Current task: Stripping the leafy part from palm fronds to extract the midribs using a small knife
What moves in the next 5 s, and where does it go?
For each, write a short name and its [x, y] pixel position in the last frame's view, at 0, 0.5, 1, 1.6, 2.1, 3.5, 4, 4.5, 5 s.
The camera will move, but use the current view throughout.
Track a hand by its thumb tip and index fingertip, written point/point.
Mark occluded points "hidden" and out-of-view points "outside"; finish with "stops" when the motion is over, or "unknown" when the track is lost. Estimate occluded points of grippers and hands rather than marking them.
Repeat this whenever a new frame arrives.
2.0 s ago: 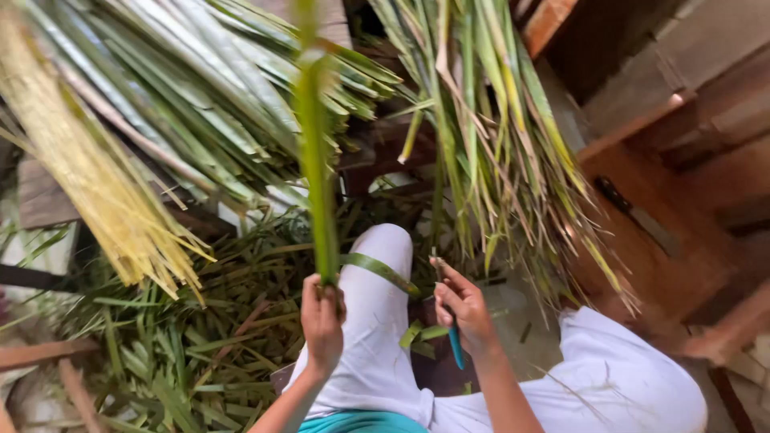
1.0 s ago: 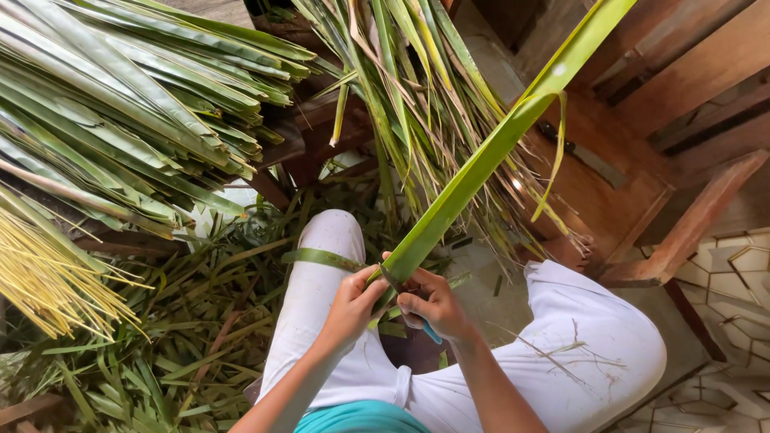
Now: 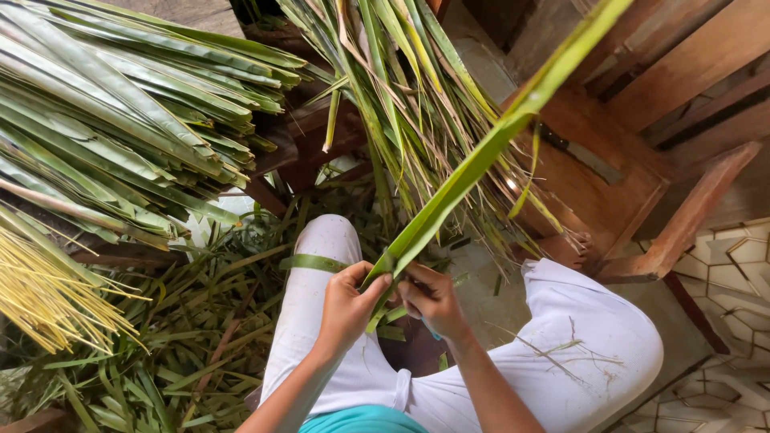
small knife with blue handle: [420, 303] [428, 302] [420, 307] [435, 279] [446, 271] [456, 267] [437, 279] [457, 268] [470, 265]
palm leaflet with midrib: [481, 162] [459, 170] [438, 185] [426, 216] [424, 229] [382, 265] [397, 260] [358, 272] [321, 272]
left hand: [392, 281]/[391, 287] [392, 288]/[391, 295] [383, 290]/[394, 271] [363, 302]/[379, 290] [366, 291]/[381, 289] [345, 304]/[353, 295] [397, 289]/[400, 265] [347, 288]/[345, 291] [312, 286]/[314, 292]
right hand: [401, 286]/[393, 258] [414, 277]/[410, 242] [405, 283]/[402, 244] [433, 244]/[435, 218] [450, 230]/[452, 220] [462, 231]/[464, 216] [435, 243]/[436, 229] [465, 233]/[465, 231] [478, 228]/[483, 211]

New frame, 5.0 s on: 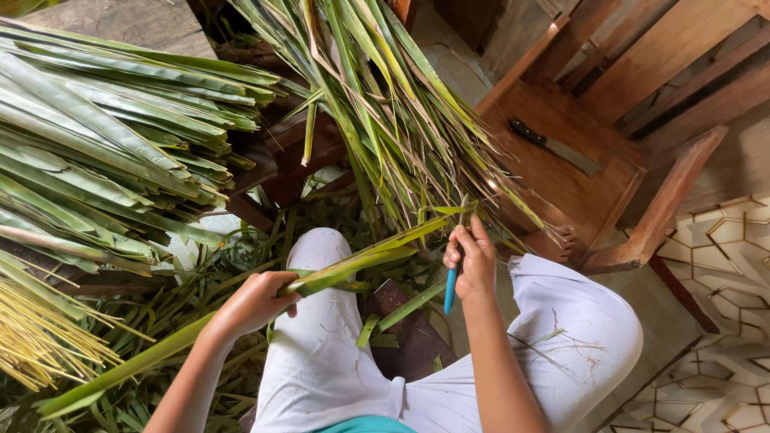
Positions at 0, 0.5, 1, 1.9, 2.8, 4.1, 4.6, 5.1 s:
small knife with blue handle: [455, 265] [453, 267] [400, 302] [409, 295] [401, 305] [404, 304] [420, 289] [413, 295]
palm leaflet with midrib: [307, 284] [298, 248] [361, 246] [402, 227] [408, 238] [408, 249] [407, 248] [391, 250]
left hand: [299, 299]/[301, 304] [314, 257]/[312, 237] [361, 257]/[365, 259] [359, 282]/[365, 283] [370, 276]/[376, 271] [373, 280]/[379, 275] [367, 289]/[376, 279] [360, 296]/[374, 281]
right hand: [460, 227]/[463, 210] [455, 233]/[465, 210] [386, 276]/[383, 235] [394, 265]/[389, 226] [383, 279]/[378, 243] [387, 268]/[382, 248] [406, 259]/[400, 252] [397, 262]/[391, 248]

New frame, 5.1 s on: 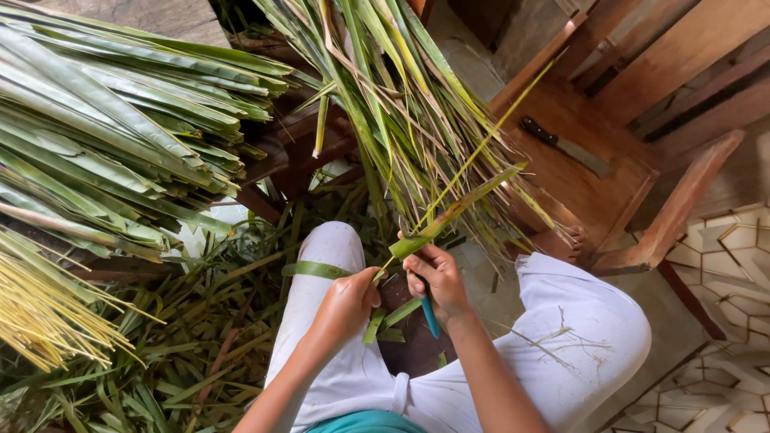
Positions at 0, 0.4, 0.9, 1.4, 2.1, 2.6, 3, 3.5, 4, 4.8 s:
small knife with blue handle: [423, 292] [445, 266] [437, 271] [469, 248] [458, 257] [439, 241] [446, 283] [413, 295] [424, 284] [458, 265]
palm leaflet with midrib: [403, 247] [388, 262] [390, 253] [343, 278] [346, 275] [314, 269] [361, 250] [384, 251] [372, 275] [341, 304]
left hand: [370, 291]/[385, 277] [340, 318]/[356, 293] [367, 277]/[384, 257] [314, 302]/[326, 281] [337, 287]/[352, 273] [307, 286]/[315, 268] [357, 262]/[364, 251] [373, 268]/[384, 252] [359, 298]/[367, 268] [324, 324]/[331, 304]
right hand: [409, 259]/[403, 245] [445, 236]/[444, 231] [437, 239]/[436, 230] [470, 231]/[471, 208] [456, 222]/[450, 225] [448, 252]/[442, 238] [431, 247]/[428, 219] [401, 261]/[395, 239] [412, 249]/[406, 222] [458, 225]/[456, 203]

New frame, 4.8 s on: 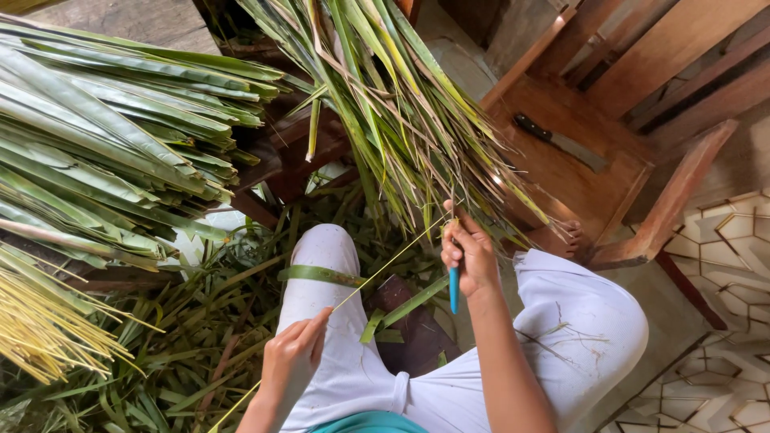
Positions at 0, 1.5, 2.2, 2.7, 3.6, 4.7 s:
small knife with blue handle: [454, 262] [395, 304] [408, 301] [436, 277] [462, 264] [406, 304]
palm leaflet with midrib: [337, 306] [372, 266] [371, 275] [367, 288] [348, 294] [375, 263]
left hand: [321, 327]/[327, 307] [361, 280]/[374, 281] [361, 290]/[373, 294] [358, 303]/[370, 289] [336, 306]/[351, 311] [371, 278]/[378, 269]
right hand: [452, 223]/[449, 201] [378, 281]/[372, 252] [396, 275]/[382, 245] [429, 244]/[420, 216] [463, 229]/[457, 200] [394, 275]/[385, 247]

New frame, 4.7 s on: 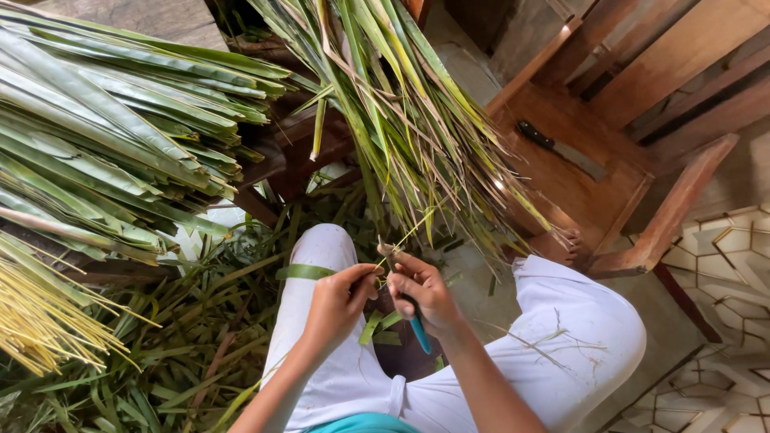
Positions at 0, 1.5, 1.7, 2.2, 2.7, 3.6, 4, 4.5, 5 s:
small knife with blue handle: [408, 307] [444, 281] [459, 271] [481, 260] [408, 309] [471, 274] [444, 283] [418, 305] [434, 290]
palm leaflet with midrib: [378, 265] [369, 286] [365, 290] [358, 290] [382, 263] [346, 293] [352, 297] [364, 275] [373, 267]
left hand: [373, 280]/[381, 270] [355, 307]/[368, 289] [350, 306]/[364, 299] [348, 302]/[361, 303] [383, 281]/[383, 266] [335, 307]/[349, 301] [340, 312]/[354, 302] [360, 287]/[371, 278] [351, 291]/[362, 283]
right hand: [396, 277]/[388, 249] [438, 244]/[430, 217] [460, 237]/[458, 209] [492, 222]/[492, 199] [394, 283]/[386, 257] [470, 234]/[466, 208] [438, 248]/[432, 221] [401, 279]/[392, 240] [424, 254]/[417, 223]

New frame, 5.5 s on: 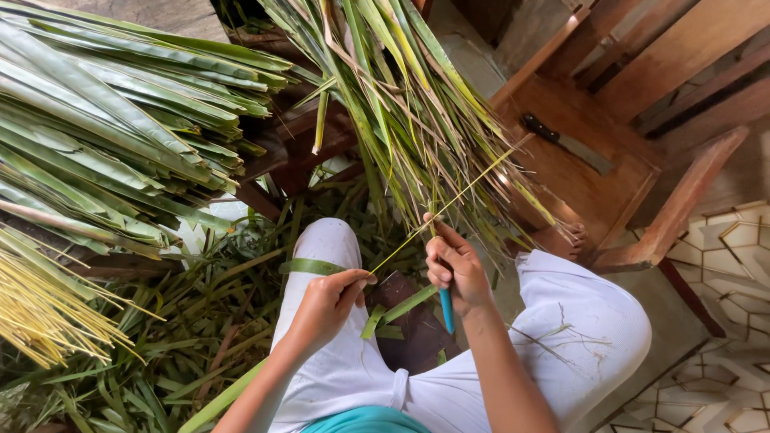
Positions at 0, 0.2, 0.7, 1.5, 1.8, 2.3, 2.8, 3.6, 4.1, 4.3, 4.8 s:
small knife with blue handle: [440, 281] [411, 304] [432, 278] [420, 299] [436, 287] [419, 300] [442, 284] [440, 286] [430, 294] [405, 307] [418, 296]
palm leaflet with midrib: [378, 267] [391, 250] [385, 271] [391, 257] [387, 268] [379, 265] [377, 273] [379, 268] [395, 252] [405, 236] [401, 237]
left hand: [360, 283]/[373, 279] [365, 274]/[378, 268] [371, 287]/[384, 285] [369, 284]/[383, 280] [368, 291]/[381, 293] [359, 288]/[373, 281] [356, 297]/[367, 292] [354, 293]/[366, 291] [356, 296]/[367, 287] [363, 285]/[368, 275] [372, 279]/[379, 267]
right hand: [432, 246]/[424, 216] [396, 275]/[388, 245] [427, 240]/[423, 214] [406, 269]/[395, 240] [427, 249]/[417, 225] [404, 265]/[390, 241] [432, 242]/[424, 219] [431, 252]/[421, 223] [419, 256]/[409, 227] [392, 277]/[383, 248] [403, 268]/[396, 240]

